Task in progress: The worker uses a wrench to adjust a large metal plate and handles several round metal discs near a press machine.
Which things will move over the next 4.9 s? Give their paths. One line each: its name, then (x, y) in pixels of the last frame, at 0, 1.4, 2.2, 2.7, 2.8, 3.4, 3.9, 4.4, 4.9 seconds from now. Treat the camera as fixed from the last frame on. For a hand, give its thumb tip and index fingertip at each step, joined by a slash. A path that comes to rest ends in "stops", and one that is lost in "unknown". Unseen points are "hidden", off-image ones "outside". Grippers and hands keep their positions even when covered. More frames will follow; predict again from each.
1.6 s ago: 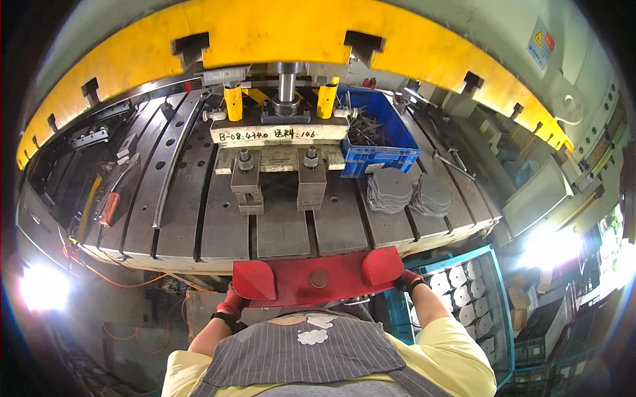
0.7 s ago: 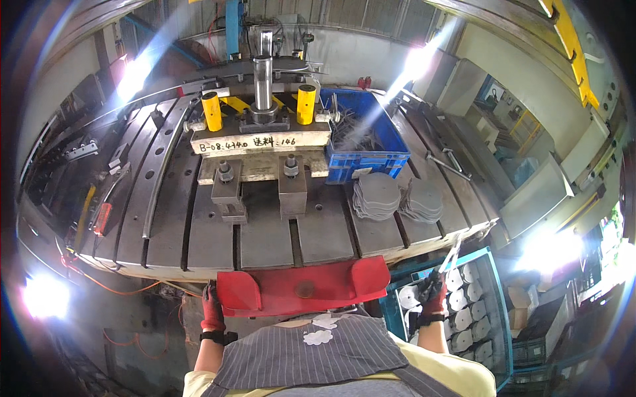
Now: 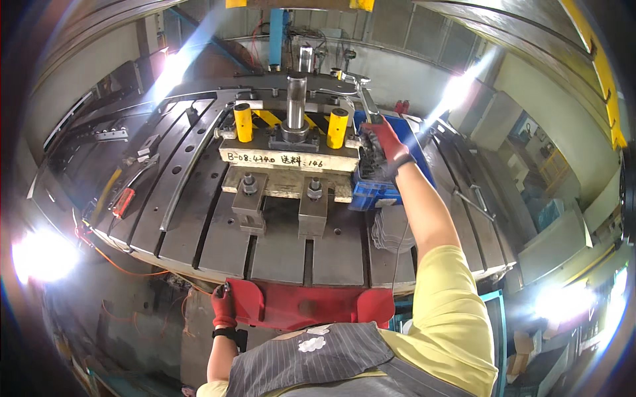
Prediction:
long metal gripper tool with black handle: (367, 102) (456, 222) (469, 245) (420, 281) (423, 285) hidden hidden hidden hidden
round flat metal disc: (340, 83) (427, 167) (441, 234) stops
left hand: (228, 286)/(228, 285) (225, 288)/(227, 285) (226, 286)/(228, 284) (231, 287)/(231, 284) (232, 286)/(231, 283) (225, 294)/(232, 289) (244, 305)/(247, 293) (241, 303)/(244, 295) (233, 297)/(237, 292)
right hand: (367, 125)/(364, 120) (459, 267)/(460, 260) (482, 282)/(473, 277) (401, 306)/(397, 303) (401, 311)/(400, 309) (403, 312)/(396, 315) (388, 318)/(386, 317) stops

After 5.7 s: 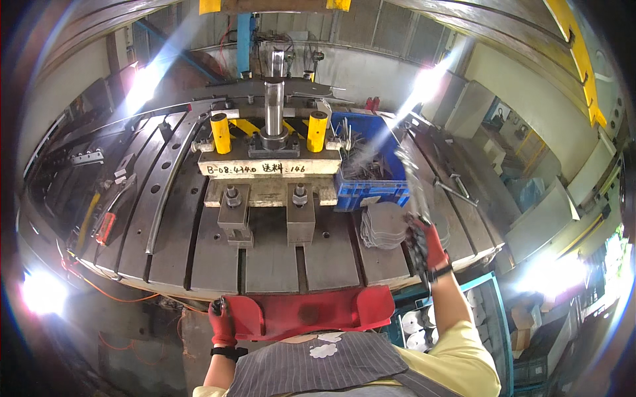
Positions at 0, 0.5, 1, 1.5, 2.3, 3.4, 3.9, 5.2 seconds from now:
long metal gripper tool with black handle: (413, 197) (338, 94) (341, 81) (435, 207) (453, 273) hidden hidden (410, 206)
round flat metal disc: hidden hidden (313, 58) (403, 181) (435, 226) stops
left hand: (225, 302)/(220, 297) (225, 302)/(222, 301) (226, 304)/(223, 302) (222, 303)/(220, 300) (214, 313)/(212, 303) (221, 312)/(236, 310) (234, 324)/(238, 314) (224, 302)/(226, 302)
right hand: (425, 219)/(417, 220) (339, 105)/(333, 105) (365, 96)/(357, 102) (453, 223)/(442, 228) (445, 289)/(438, 292) (384, 311)/(384, 312) (383, 309)/(383, 313) (414, 230)/(408, 229)

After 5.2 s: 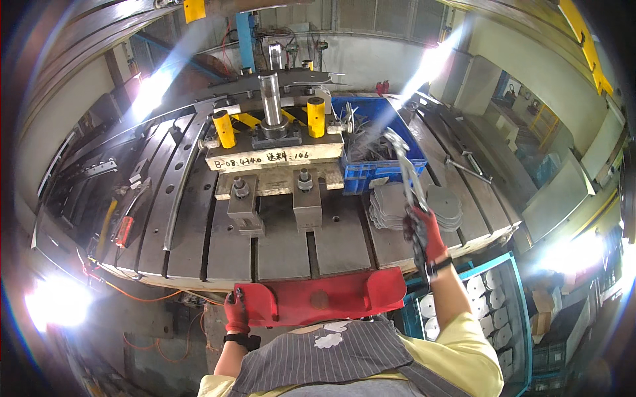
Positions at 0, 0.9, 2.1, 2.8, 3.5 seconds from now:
long metal gripper tool with black handle: (411, 184) (330, 67) (450, 227) (221, 278) (221, 310)
round flat metal disc: hidden (308, 45) (442, 202) stops
left hand: (238, 292)/(240, 292) (240, 295)/(241, 295) (238, 291)/(226, 283) (244, 278)/(241, 267) (237, 302)/(234, 299)
right hand: (417, 207)/(411, 207) (351, 80)/(346, 85) (451, 255)/(447, 255) (389, 175)/(381, 167) (337, 129)/(350, 118)

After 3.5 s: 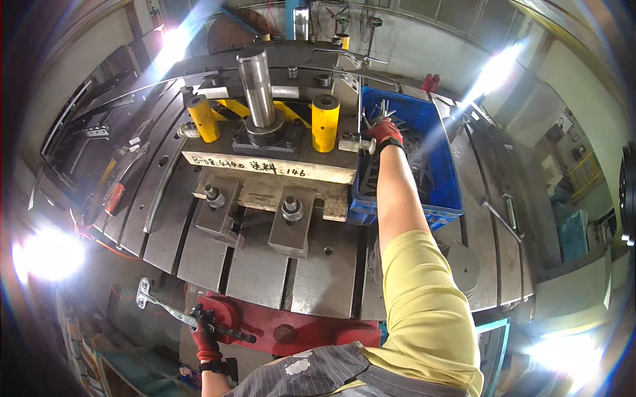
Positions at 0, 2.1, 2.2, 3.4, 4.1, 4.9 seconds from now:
thin metal scrap strip: hidden hidden hidden hidden (395, 131) (441, 133)
right hand: (365, 133)/(386, 121) (378, 153)/(393, 132) (381, 153)/(393, 134) (388, 156)/(401, 157) (380, 147)/(386, 137) (439, 150)/(448, 151)

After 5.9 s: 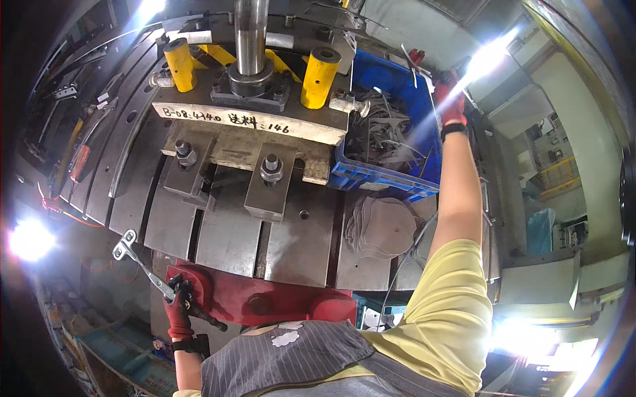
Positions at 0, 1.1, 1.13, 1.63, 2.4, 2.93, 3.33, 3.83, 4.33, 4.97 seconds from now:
long metal gripper tool with black handle: (162, 286) (161, 287) (161, 288) (162, 286) (165, 276) (162, 285) (162, 283) (162, 279) (179, 268) (357, 304)
curved sheet metal offcut: hidden (381, 123) (381, 123) (418, 154) (406, 135) (382, 118) hidden hidden hidden hidden
left hand: (181, 289)/(179, 280) (185, 288)/(181, 280) (184, 288)/(181, 279) (183, 288)/(180, 278) (183, 284)/(182, 274) (182, 287)/(180, 276) (180, 286)/(180, 277) (182, 284)/(182, 276) (204, 279)/(204, 260) (244, 306)/(242, 273)
right hand: (431, 81)/(433, 78) (371, 137)/(377, 118) (371, 139)/(377, 119) (425, 130)/(423, 121) (435, 132)/(437, 124) (384, 140)/(395, 122) (365, 116)/(389, 98) (377, 129)/(386, 115) (339, 300)/(335, 267) (336, 335)/(336, 325)

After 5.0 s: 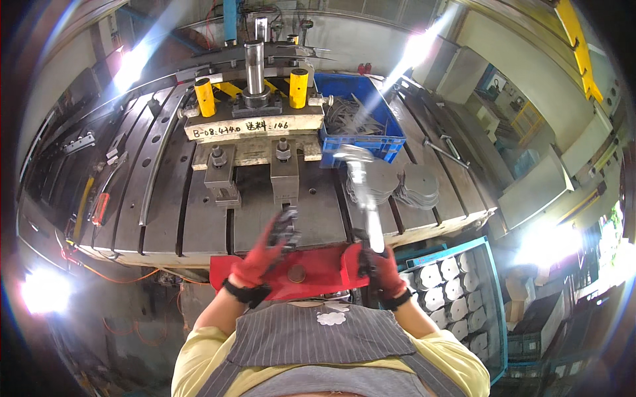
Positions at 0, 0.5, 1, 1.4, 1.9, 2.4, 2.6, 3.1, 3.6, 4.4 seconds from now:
long metal gripper tool with black handle: (371, 218) (397, 271) hidden hidden hidden hidden (388, 263) (430, 231) (356, 95) (331, 50)
left hand: (286, 244)/(279, 216) (213, 292)/(218, 288) (231, 287)/(235, 273) (231, 278)/(233, 268) (232, 282)/(235, 273) (229, 278)/(232, 270) (226, 292)/(228, 279) (215, 262)/(212, 258) (218, 265)/(214, 261) (216, 265)/(215, 272)
right hand: (366, 253)/(363, 245) (390, 277)/(389, 280) (376, 276)/(375, 279) (373, 278)/(374, 277) (375, 276)/(376, 277) (373, 270)/(374, 268) (379, 272)/(376, 274) (421, 244)/(416, 248) (365, 117)/(358, 118) (344, 64)/(339, 66)

